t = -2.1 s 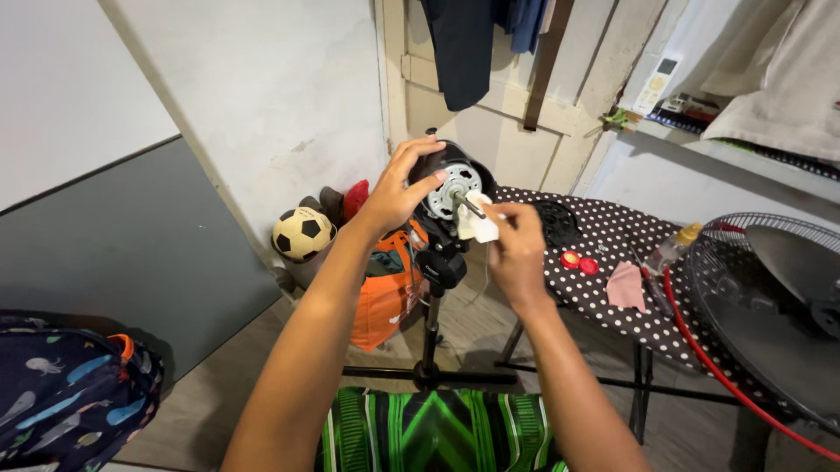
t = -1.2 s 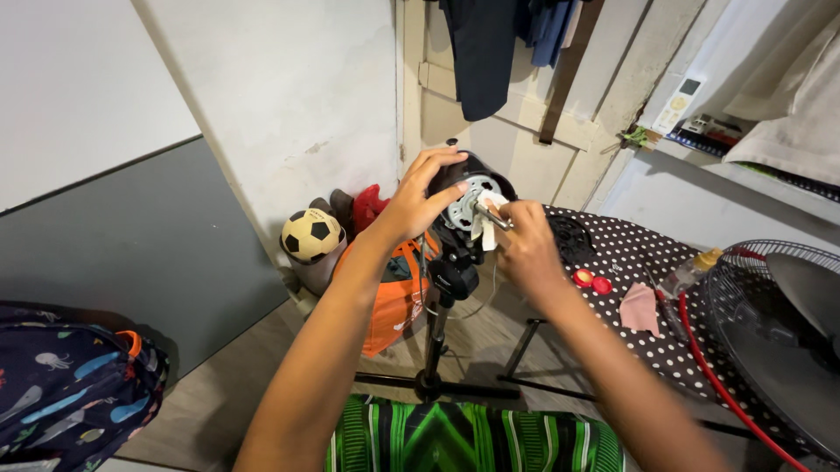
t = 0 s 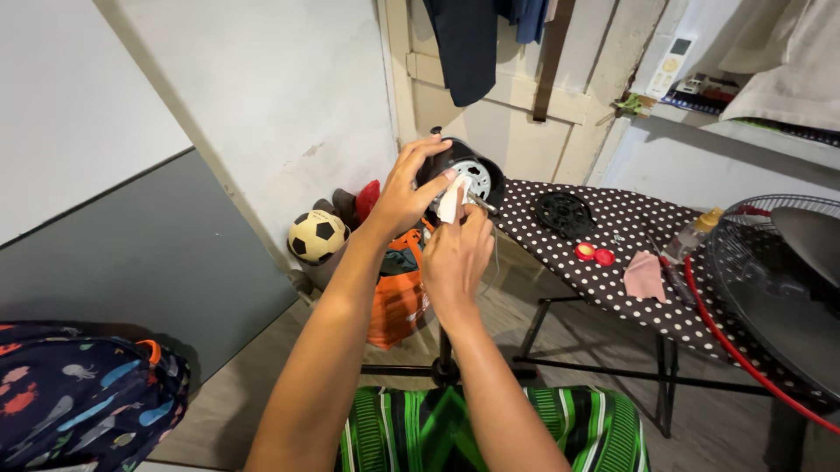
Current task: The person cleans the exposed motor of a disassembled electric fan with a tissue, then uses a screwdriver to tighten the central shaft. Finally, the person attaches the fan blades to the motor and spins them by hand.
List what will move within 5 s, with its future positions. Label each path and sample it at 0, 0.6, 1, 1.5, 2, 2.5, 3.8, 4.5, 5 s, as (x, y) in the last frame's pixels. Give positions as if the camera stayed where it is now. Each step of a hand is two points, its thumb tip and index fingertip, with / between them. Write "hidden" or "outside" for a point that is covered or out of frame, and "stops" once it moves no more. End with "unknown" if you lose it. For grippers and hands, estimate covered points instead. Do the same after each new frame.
white tissue: (453, 199) (452, 209) (443, 201) (451, 190) (446, 201) (504, 253) (525, 218) (473, 184) (460, 180)
left hand: (448, 177)/(447, 146) (446, 174)/(444, 145) (447, 173)/(446, 145) (449, 171)/(446, 144) (449, 165)/(446, 142) (418, 216)/(407, 192) (450, 256)/(431, 221) (447, 173)/(461, 146) (446, 174)/(459, 148)
right hand: (443, 228)/(457, 189) (453, 240)/(458, 200) (434, 225)/(455, 185) (427, 220)/(470, 177) (458, 235)/(456, 195) (519, 267)/(502, 253) (525, 236)/(529, 216) (503, 207)/(472, 181) (491, 207)/(463, 182)

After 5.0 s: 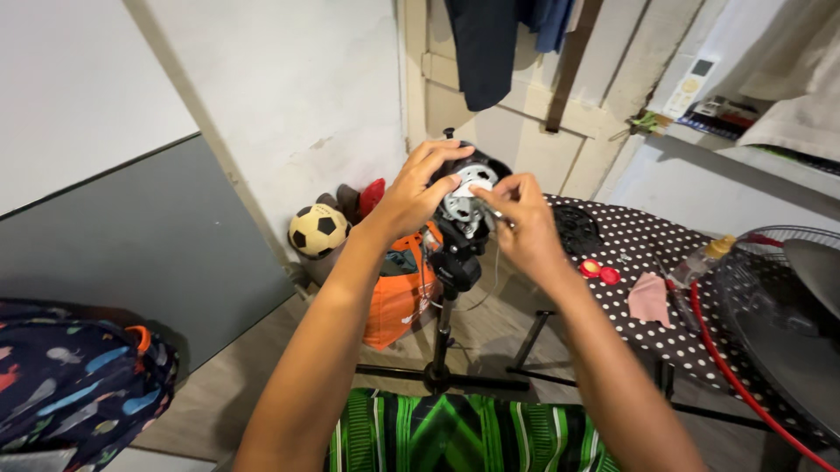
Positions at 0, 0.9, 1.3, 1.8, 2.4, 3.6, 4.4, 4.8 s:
white tissue: (469, 187) (490, 260) (471, 259) (498, 265) (486, 171) (479, 181) (455, 213) (482, 177)
left hand: (454, 180)/(470, 154) (433, 182)/(425, 145) (468, 290)/(475, 280) (490, 283)/(497, 279) (458, 140)/(468, 138) (461, 150)/(465, 149) (458, 149)/(462, 147) (466, 150)/(472, 148)
right hand: (498, 217)/(471, 190) (502, 252)/(484, 230) (478, 293)/(476, 261) (507, 289)/(516, 280) (506, 204)/(474, 184) (489, 215)/(475, 184) (466, 207)/(468, 204) (503, 200)/(471, 185)

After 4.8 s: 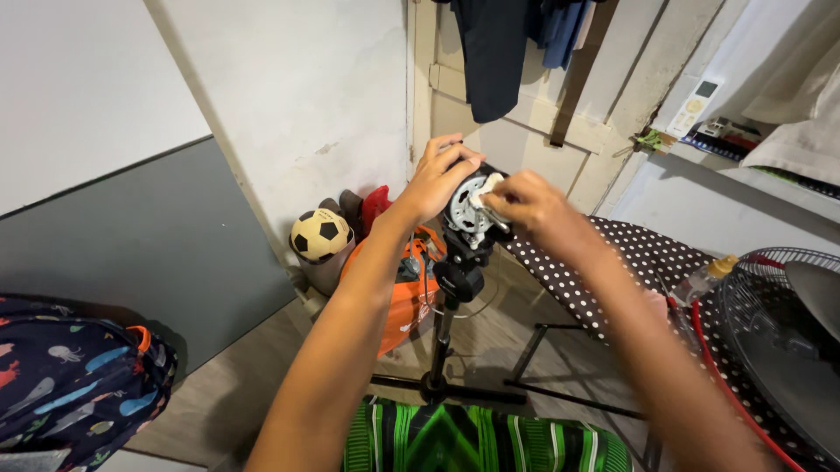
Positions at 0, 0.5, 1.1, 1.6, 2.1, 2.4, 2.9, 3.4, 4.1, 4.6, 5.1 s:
white tissue: (487, 191) (481, 192) (473, 193) (484, 225) (463, 222) (464, 211) (481, 229) (538, 309) (545, 301) (546, 300) (567, 291)
left hand: (472, 164)/(478, 162) (468, 168)/(481, 160) (467, 159)/(479, 159) (467, 163)/(476, 163) (466, 163)/(478, 161) (466, 162)/(478, 160) (442, 144)/(461, 136) (490, 312)/(495, 288) (548, 333)/(537, 305) (529, 311)/(530, 302) (540, 311)/(526, 302)
right hand: (508, 215)/(476, 199) (477, 231)/(471, 218) (504, 208)/(472, 203) (484, 227)/(491, 210) (472, 222)/(474, 218) (475, 221)/(478, 213) (480, 242)/(472, 235) (552, 309)/(522, 307) (554, 312)/(569, 294) (563, 310)/(549, 307) (566, 296)/(575, 293)

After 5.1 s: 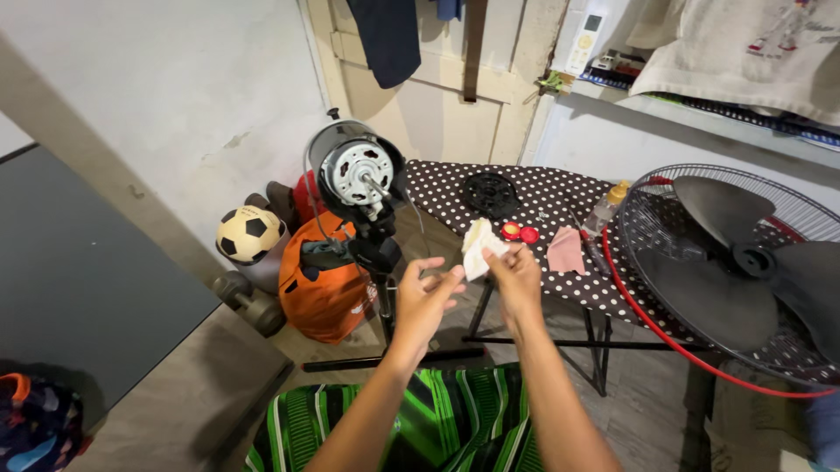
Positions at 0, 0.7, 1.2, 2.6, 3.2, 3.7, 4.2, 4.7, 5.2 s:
white tissue: (482, 248) (440, 180) (441, 176) (450, 183) stops
small red tub of yellow grease: (511, 231) (511, 231) (511, 231) (509, 234) (463, 262) (411, 292) (407, 302) (412, 292) (465, 263)
left hand: (456, 273)/(445, 266) (384, 273)/(395, 269) (372, 268)/(396, 268) (487, 246)/(474, 234) (441, 262)/(459, 255) (392, 303)/(410, 271) (405, 325)/(395, 284) (415, 311)/(400, 291) (468, 289)/(445, 257)
right hand: (485, 253)/(493, 248) (449, 178)/(453, 174) (455, 170)/(455, 158) (505, 246)/(523, 212) (464, 278)/(482, 221) (419, 309)/(421, 284) (435, 320)/(418, 304) (468, 318)/(443, 286) (462, 278)/(503, 226)

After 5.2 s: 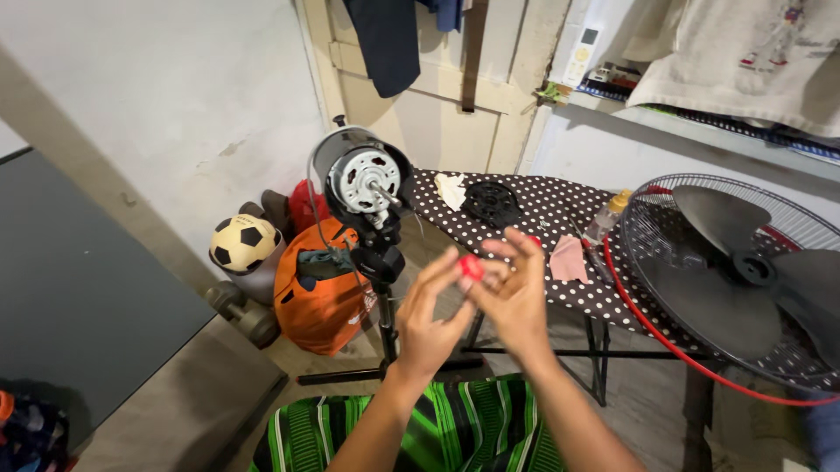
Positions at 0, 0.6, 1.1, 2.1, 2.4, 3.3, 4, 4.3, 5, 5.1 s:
small red tub of yellow grease: (470, 269) (511, 240) (498, 231) stops
left hand: (473, 294)/(452, 262) (365, 216)/(339, 198) (357, 192)/(346, 145) (360, 197)/(349, 149) stops
right hand: (467, 284)/(508, 232) (505, 249)/(519, 209) (428, 212)/(415, 178) (412, 209)/(395, 184) (423, 210)/(401, 190) (420, 216)/(395, 185) (417, 214)/(393, 187) (421, 208)/(399, 187) (420, 211)/(405, 183) (412, 212)/(398, 188)

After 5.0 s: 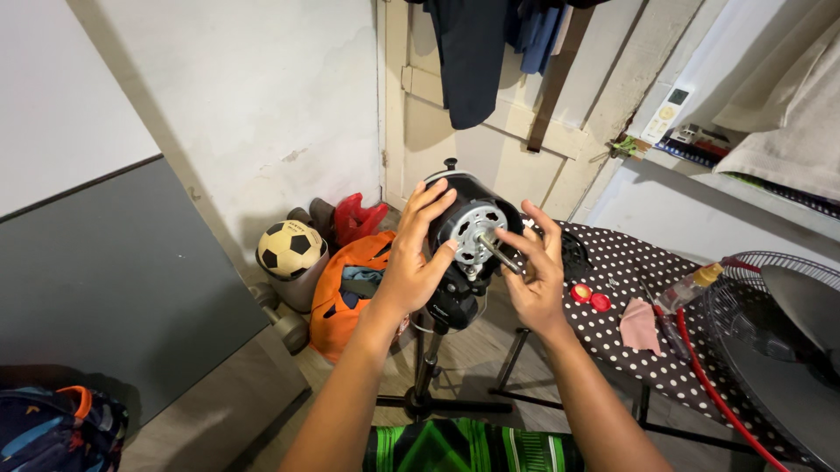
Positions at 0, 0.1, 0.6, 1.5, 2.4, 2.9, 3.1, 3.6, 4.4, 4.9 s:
small red tub of yellow grease: (581, 292) (581, 292) (581, 292) (581, 292) (585, 296) (570, 374) (555, 377) (565, 373) (572, 345) (590, 293)
left hand: (453, 244)/(453, 197) (453, 243)/(453, 196) (450, 242)/(451, 195) (448, 239)/(449, 193) (443, 285)/(435, 253) (523, 365)/(548, 349) (515, 361)/(550, 359) (546, 379)/(549, 344) (557, 362)/(541, 324) (542, 345)/(519, 309)
right hand: (507, 263)/(499, 233) (499, 263)/(491, 237) (503, 276)/(542, 237) (550, 276)/(613, 243) (572, 305)/(612, 264) (554, 394)/(624, 342) (564, 420)/(592, 375) (579, 402)/(577, 376) (576, 376)/(593, 311) (567, 302)/(616, 259)

